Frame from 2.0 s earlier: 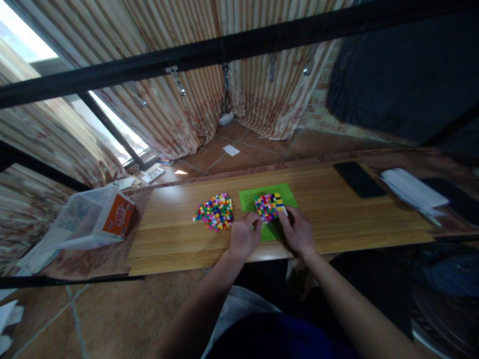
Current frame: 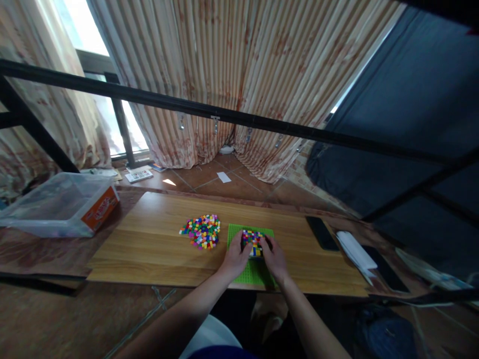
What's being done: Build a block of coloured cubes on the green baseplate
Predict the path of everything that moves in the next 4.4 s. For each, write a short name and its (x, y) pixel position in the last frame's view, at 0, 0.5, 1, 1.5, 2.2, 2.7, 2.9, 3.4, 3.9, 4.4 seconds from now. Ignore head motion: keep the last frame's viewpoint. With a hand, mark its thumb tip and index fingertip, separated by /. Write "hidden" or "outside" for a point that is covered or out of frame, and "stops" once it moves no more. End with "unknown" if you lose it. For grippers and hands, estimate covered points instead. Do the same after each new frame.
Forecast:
left hand: (250, 244)/(245, 231) (248, 240)/(245, 229) (250, 240)/(246, 228) (200, 239)/(205, 227) (194, 233)/(198, 230) (205, 233)/(207, 232) (205, 231)/(208, 232) (241, 233)/(245, 233) (245, 228)/(245, 226) (244, 229)/(245, 227)
right hand: (262, 238)/(261, 236) (258, 237)/(260, 228) (257, 237)/(260, 227) (256, 235)/(258, 227) (254, 233)/(253, 230) (253, 234)/(253, 230) (253, 233)/(253, 230) (258, 229)/(252, 228) (256, 228)/(250, 225) (250, 231)/(243, 225)

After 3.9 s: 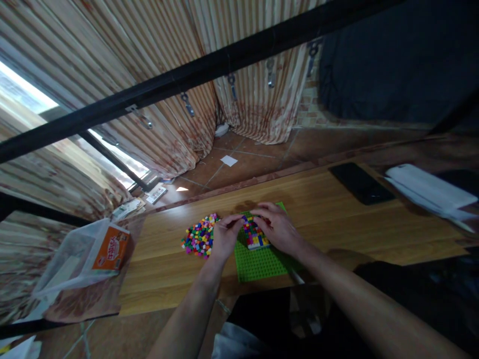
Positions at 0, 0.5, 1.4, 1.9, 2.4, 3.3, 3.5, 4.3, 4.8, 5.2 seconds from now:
left hand: (244, 221)/(245, 218) (244, 222)/(245, 218) (243, 223)/(244, 220) (243, 223)/(246, 221) (208, 219)/(211, 212) (216, 219)/(217, 221) (217, 219)/(218, 222) (212, 230)/(217, 230) (211, 233)/(213, 229) (212, 233)/(218, 229)
right hand: (256, 218)/(249, 214) (250, 224)/(242, 218) (250, 225)/(241, 219) (249, 225)/(241, 221) (252, 223)/(247, 216) (252, 223)/(249, 221) stops

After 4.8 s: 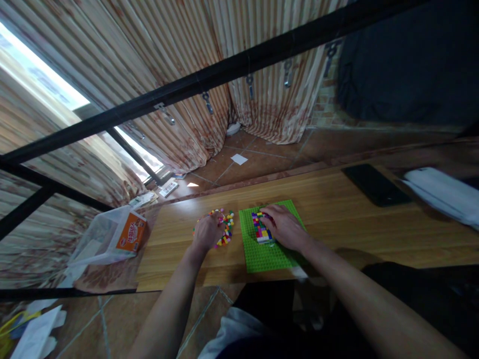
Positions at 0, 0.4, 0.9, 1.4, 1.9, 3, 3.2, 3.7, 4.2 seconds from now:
small coloured cube: hidden hidden (246, 219) (255, 214) (259, 216) hidden hidden hidden hidden
left hand: (220, 224)/(223, 221) (222, 224)/(227, 221) (244, 217)/(244, 219) (252, 216)/(256, 202) (258, 217)/(260, 196) (184, 215)/(187, 211) (186, 215)/(190, 214) stops

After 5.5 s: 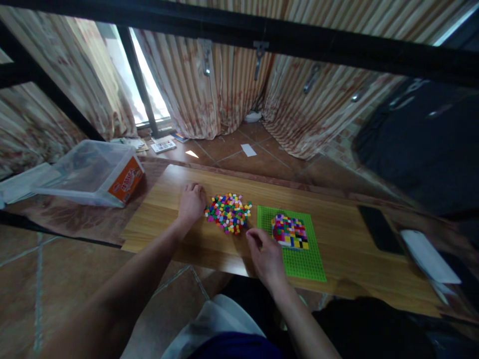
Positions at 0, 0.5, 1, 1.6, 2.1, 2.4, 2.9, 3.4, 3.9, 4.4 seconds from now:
small pink cube: (248, 232) (293, 217) (284, 216) (284, 215) (283, 216) hidden hidden hidden hidden hidden
right hand: (250, 234)/(245, 237) (295, 218)/(289, 216) (289, 217)/(282, 208) (288, 216)/(280, 208) (285, 215)/(277, 207) (292, 219)/(292, 204) (276, 229)/(287, 211) (247, 229)/(241, 223) (251, 232)/(243, 221) (251, 231)/(245, 228)

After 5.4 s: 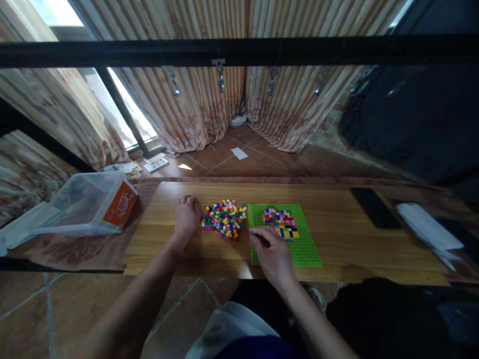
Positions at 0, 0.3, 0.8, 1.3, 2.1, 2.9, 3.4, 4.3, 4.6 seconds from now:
small lilac cube: (251, 231) (282, 213) (274, 209) (272, 211) hidden hidden hidden hidden hidden
small plastic cube: hidden hidden hidden hidden hidden (237, 224) (276, 213) stops
right hand: (254, 236)/(248, 233) (287, 215)/(278, 212) (278, 210)/(269, 204) (275, 210)/(269, 205) (279, 209)/(277, 200) (243, 229)/(237, 230) (280, 219)/(272, 215) (276, 212)/(274, 209) (277, 213)/(273, 209)

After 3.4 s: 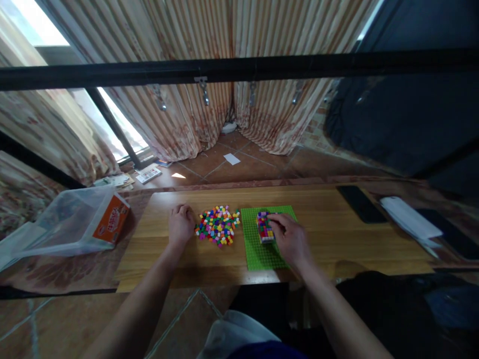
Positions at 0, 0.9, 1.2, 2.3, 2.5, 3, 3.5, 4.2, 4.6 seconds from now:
right hand: (272, 222)/(265, 219) (269, 215)/(266, 212) (269, 216)/(266, 213) (270, 216)/(266, 213) (270, 217)/(266, 212) (271, 211)/(267, 208) (264, 227)/(261, 217) (260, 241)/(267, 219) (254, 246)/(250, 234)

